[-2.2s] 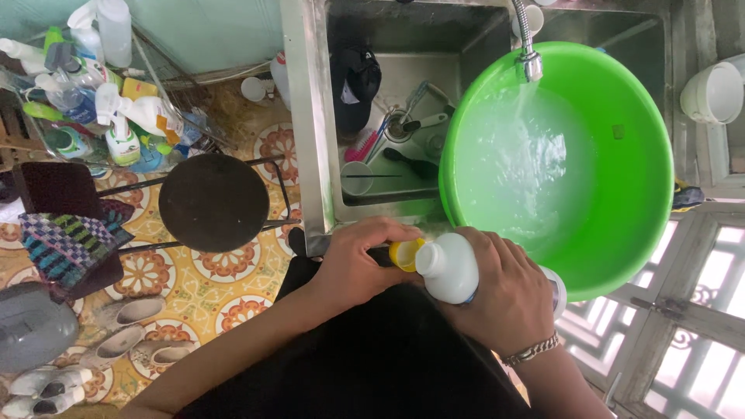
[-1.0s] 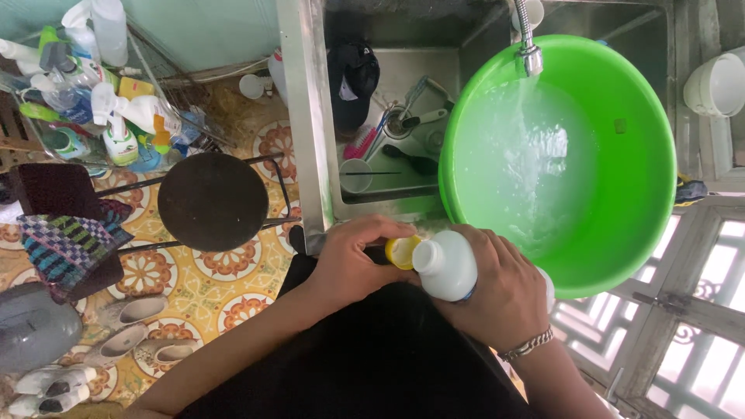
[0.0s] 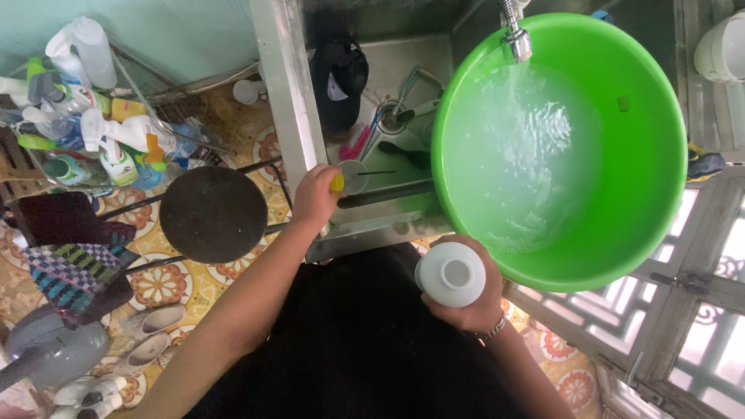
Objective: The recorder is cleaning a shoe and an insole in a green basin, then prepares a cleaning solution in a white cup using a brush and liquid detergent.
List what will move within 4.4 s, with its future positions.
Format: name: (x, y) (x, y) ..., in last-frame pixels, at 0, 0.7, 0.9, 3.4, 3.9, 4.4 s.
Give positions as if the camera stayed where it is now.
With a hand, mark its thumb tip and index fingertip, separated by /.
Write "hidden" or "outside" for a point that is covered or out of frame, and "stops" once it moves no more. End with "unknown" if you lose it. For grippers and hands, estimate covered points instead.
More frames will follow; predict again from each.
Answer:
white plastic bottle: (449, 275) (435, 255) (433, 248) outside outside outside
yellow bottle cap: (335, 182) (413, 217) (439, 239) outside outside outside
left hand: (342, 192)/(338, 170) (408, 234)/(407, 172) (435, 271)/(439, 221) unknown
right hand: (426, 301)/(440, 248) (411, 273)/(437, 226) (405, 268)/(432, 215) outside outside outside

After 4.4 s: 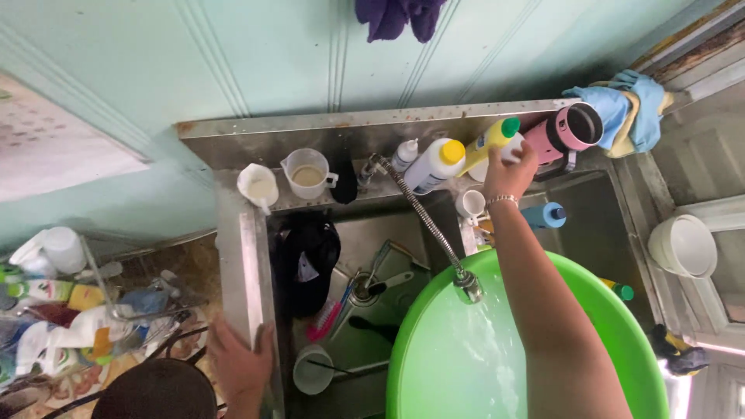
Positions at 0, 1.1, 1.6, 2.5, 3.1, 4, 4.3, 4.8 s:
yellow dish soap bottle: (484, 147) outside outside outside outside outside outside outside
small white measuring cup: (258, 186) (258, 186) (259, 171) outside outside outside stops
left hand: (269, 328)/(214, 317) (267, 262)/(256, 261) (270, 189)/(268, 193) outside outside outside outside outside
right hand: (494, 153)/(517, 145) outside unknown

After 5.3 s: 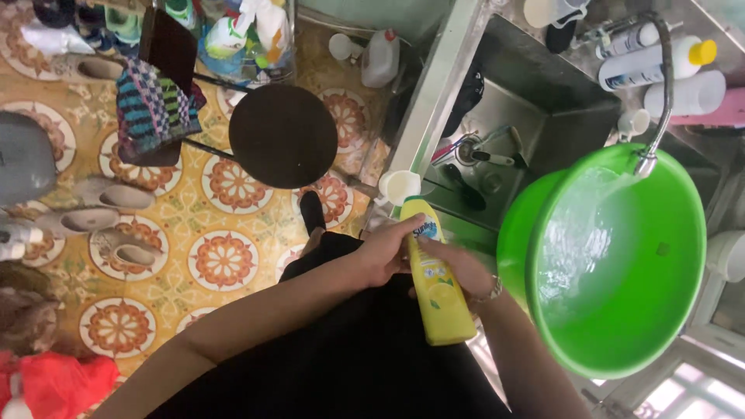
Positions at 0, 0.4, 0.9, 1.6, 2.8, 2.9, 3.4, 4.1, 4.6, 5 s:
left hand: (420, 217)/(426, 230) (430, 225)/(436, 239) (426, 228)/(431, 239) (425, 229)/(428, 241) (426, 228)/(428, 239) (425, 225)/(430, 235) (426, 216)/(433, 227) (430, 209)/(436, 231) (428, 215)/(436, 233) (431, 223)/(430, 245)
right hand: (422, 241)/(412, 262) (426, 242)/(414, 264) (423, 244)/(414, 265) (423, 244)/(413, 260) (423, 245)/(412, 259) (424, 241)/(413, 258) (414, 262)/(411, 263) (423, 245)/(412, 263) (420, 244)/(410, 257) (418, 249)/(408, 269)

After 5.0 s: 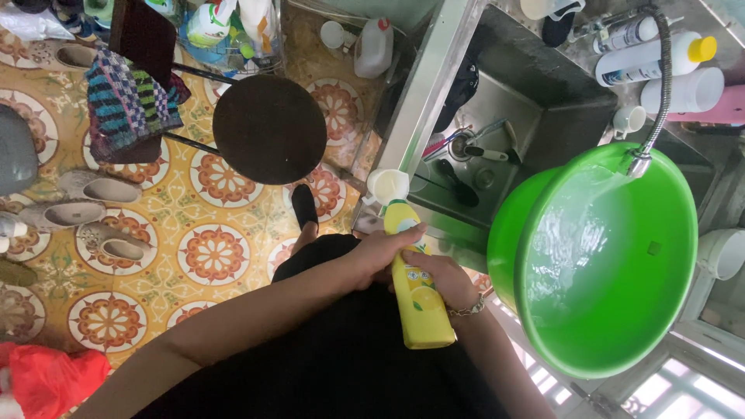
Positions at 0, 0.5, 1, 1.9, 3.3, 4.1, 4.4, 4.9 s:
left hand: (419, 228)/(418, 249) (418, 232)/(419, 245) (420, 236)/(418, 244) (420, 238)/(420, 244) (418, 243)/(416, 246) (416, 248)/(413, 249) (417, 250)/(416, 249) (417, 226)/(422, 239)

